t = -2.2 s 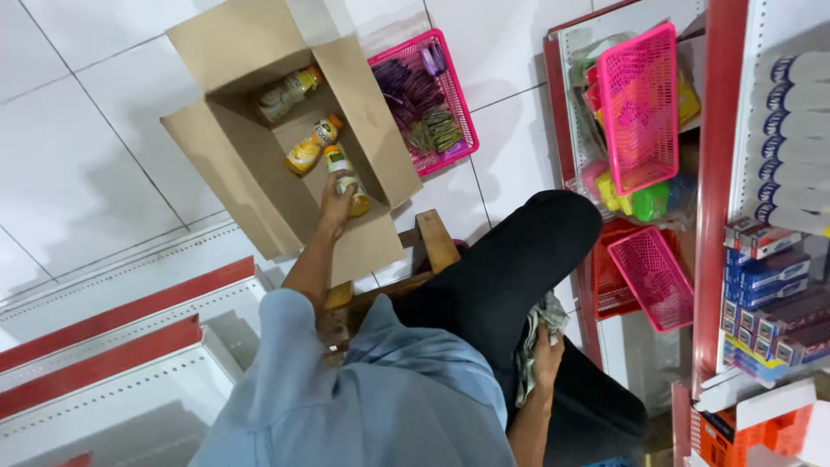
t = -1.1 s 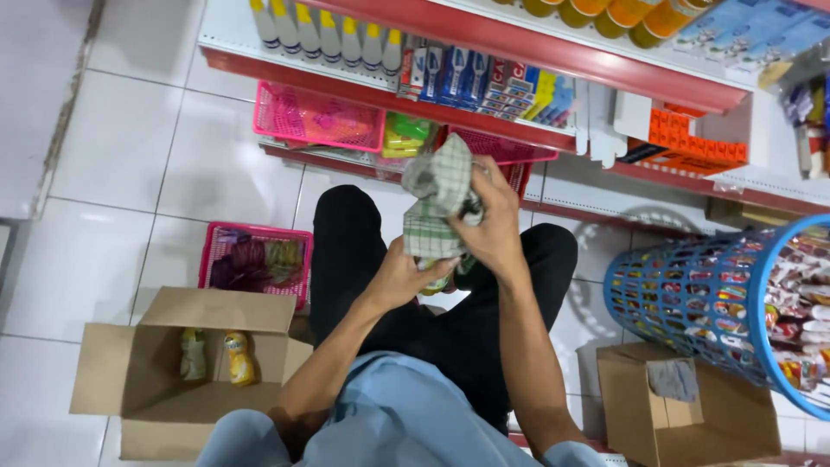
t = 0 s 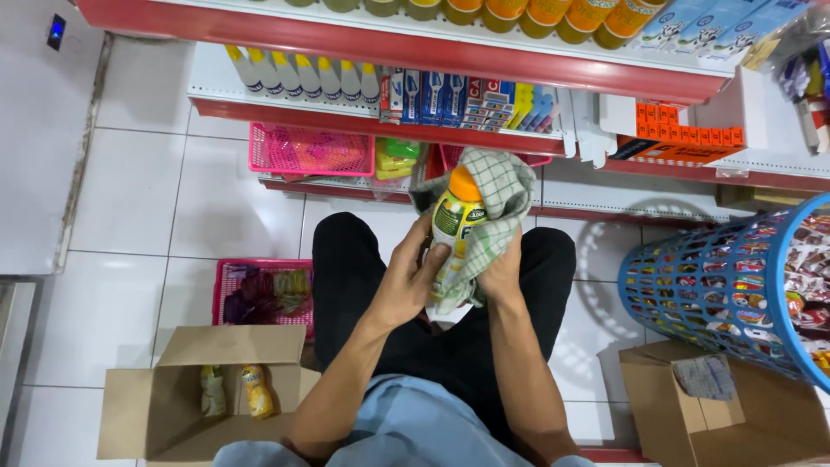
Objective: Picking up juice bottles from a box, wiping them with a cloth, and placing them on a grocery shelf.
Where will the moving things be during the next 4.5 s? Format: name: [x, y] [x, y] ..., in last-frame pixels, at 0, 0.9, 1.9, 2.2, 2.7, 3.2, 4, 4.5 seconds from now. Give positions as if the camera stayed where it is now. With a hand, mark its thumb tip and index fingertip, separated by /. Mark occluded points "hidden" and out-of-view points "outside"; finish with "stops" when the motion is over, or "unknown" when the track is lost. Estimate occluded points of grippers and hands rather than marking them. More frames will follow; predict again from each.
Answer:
Floridina coco juice bottle: [454, 231] [432, 195] [443, 234] [420, 188] [429, 212] [422, 214] [425, 214] [433, 241]
green checkered cloth: [494, 208] [453, 272] [488, 214] [421, 267] [472, 228] [456, 215] [469, 222] [447, 200]
left hand: [447, 245]/[447, 208] [416, 216]/[405, 179] [456, 266]/[441, 212] [436, 236]/[417, 196] [437, 236]/[429, 198] [442, 252]/[431, 208] [436, 227]/[430, 197] [431, 242]/[425, 207]
right hand: [462, 223]/[470, 187] [413, 291]/[421, 273] [476, 231]/[467, 214] [420, 285]/[417, 247] [460, 247]/[451, 231] [459, 232]/[467, 202] [456, 244]/[454, 233] [455, 217]/[448, 201]

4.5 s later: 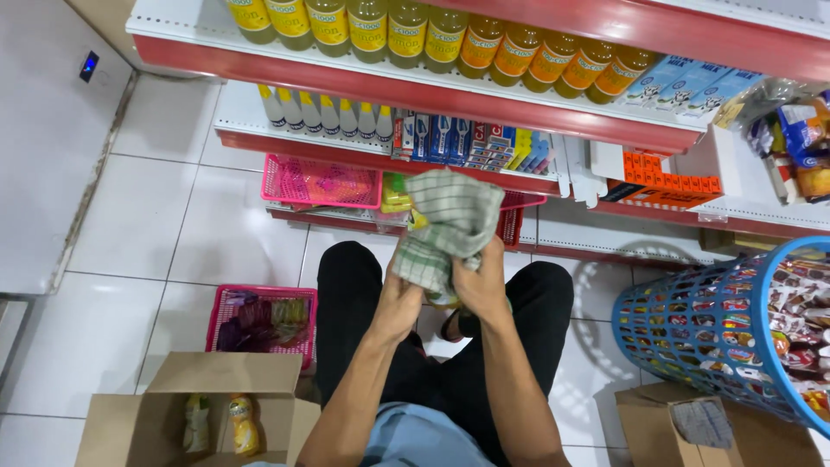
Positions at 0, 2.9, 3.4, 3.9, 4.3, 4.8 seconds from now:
Floridina coco juice bottle: [434, 266] outside outside hidden hidden hidden
Floridina orange juice bottle: [244, 425] [244, 425] [244, 425] [244, 425] [244, 425] [281, 372]
green checkered cloth: [449, 227] hidden hidden [441, 313] [471, 303] hidden
left hand: [432, 267]/[426, 234] outside outside [138, 39]/[35, 19] [270, 377]/[246, 402] [325, 367]/[311, 360]

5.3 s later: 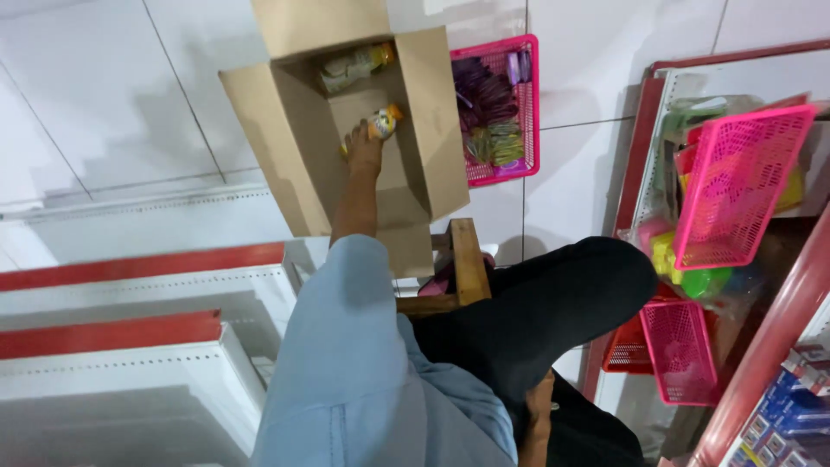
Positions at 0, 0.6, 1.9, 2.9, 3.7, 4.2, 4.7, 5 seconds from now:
Floridina orange juice bottle: [375, 128] [411, 112] outside hidden outside outside outside outside
green checkered cloth: hidden [556, 337] outside outside outside outside outside [683, 466]
left hand: [377, 140]/[369, 125] [422, 143]/[419, 125] outside/[711, 460] outside outside outside/[685, 462] outside/[707, 465] outside
right hand: [525, 349]/[526, 337] [548, 337]/[554, 323] outside outside outside outside outside [633, 457]/[670, 466]

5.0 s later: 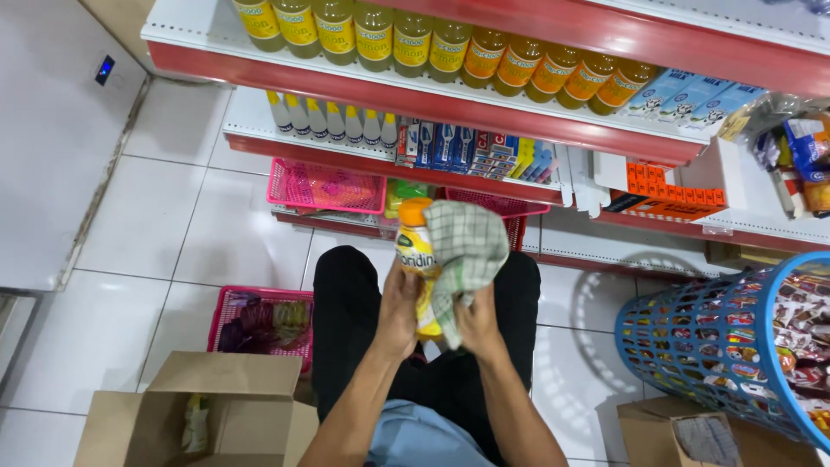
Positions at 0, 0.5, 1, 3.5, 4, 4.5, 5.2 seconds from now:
Floridina orange juice bottle: [419, 266] [435, 277] [445, 227] outside outside hidden hidden
green checkered cloth: [464, 253] [476, 258] [420, 281] hidden hidden [448, 310] [519, 273]
left hand: [413, 270]/[426, 244] [420, 282]/[428, 246] [430, 282]/[425, 253] outside outside outside [324, 374]/[308, 386]
right hand: [456, 289]/[454, 266] [452, 289]/[469, 254] [420, 299]/[417, 257] unknown

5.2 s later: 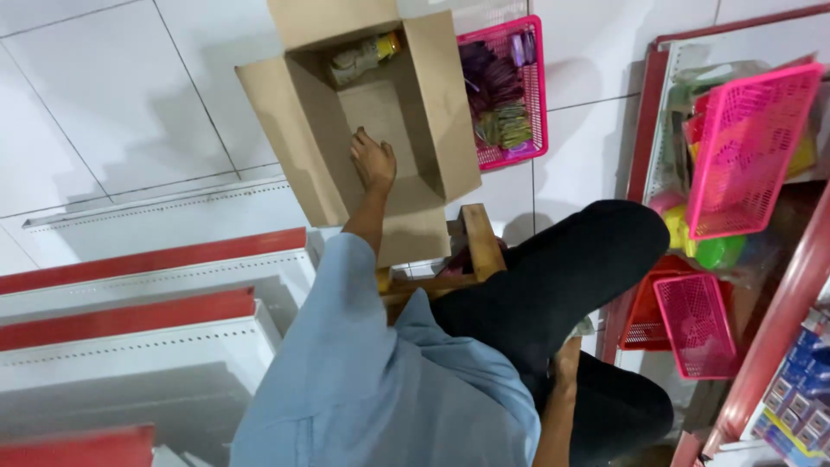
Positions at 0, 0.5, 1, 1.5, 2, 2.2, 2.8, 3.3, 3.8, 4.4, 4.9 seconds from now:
Floridina coco juice bottle: [362, 58] [356, 52] [369, 147] [430, 97] [666, 381] [609, 450] [682, 435] [619, 460] [648, 455] [684, 449] outside
green checkered cloth: [582, 327] [573, 318] [564, 309] [551, 300] [619, 376] [666, 415] [614, 442] [648, 433] outside outside outside
left hand: [383, 143]/[360, 127] [369, 89]/[356, 80] [382, 160]/[375, 157] [435, 123]/[420, 128] [608, 374]/[643, 323] [568, 429]/[626, 410] [618, 433]/[654, 379] [595, 428]/[634, 411] [574, 387]/[593, 371] [620, 416]/[645, 386] outside
right hand: [552, 317]/[553, 307] [549, 315]/[556, 299] [545, 304]/[549, 291] [554, 299]/[553, 299] [635, 390]/[644, 365] [643, 412]/[684, 422] [553, 438]/[616, 454] [614, 426]/[638, 431] outside outside [563, 452]/outside

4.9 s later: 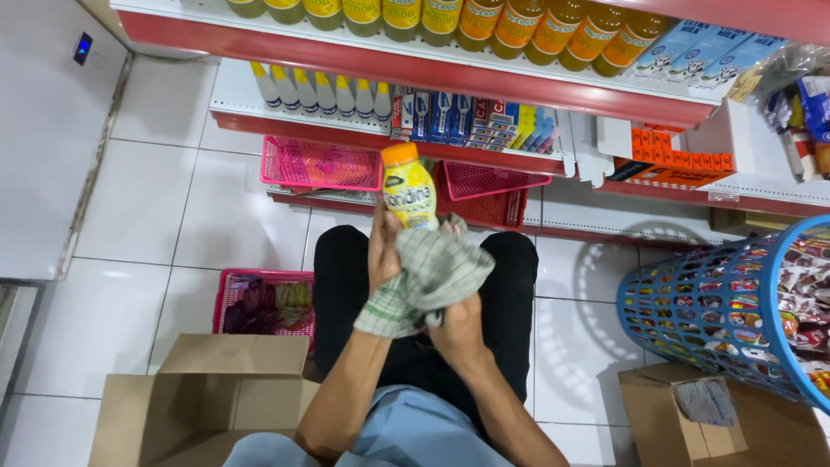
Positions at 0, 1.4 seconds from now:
green checkered cloth: [432, 275] [441, 261]
left hand: [396, 214]/[419, 191] [390, 220]/[401, 195]
right hand: [425, 297]/[426, 263] [425, 275]/[434, 242]

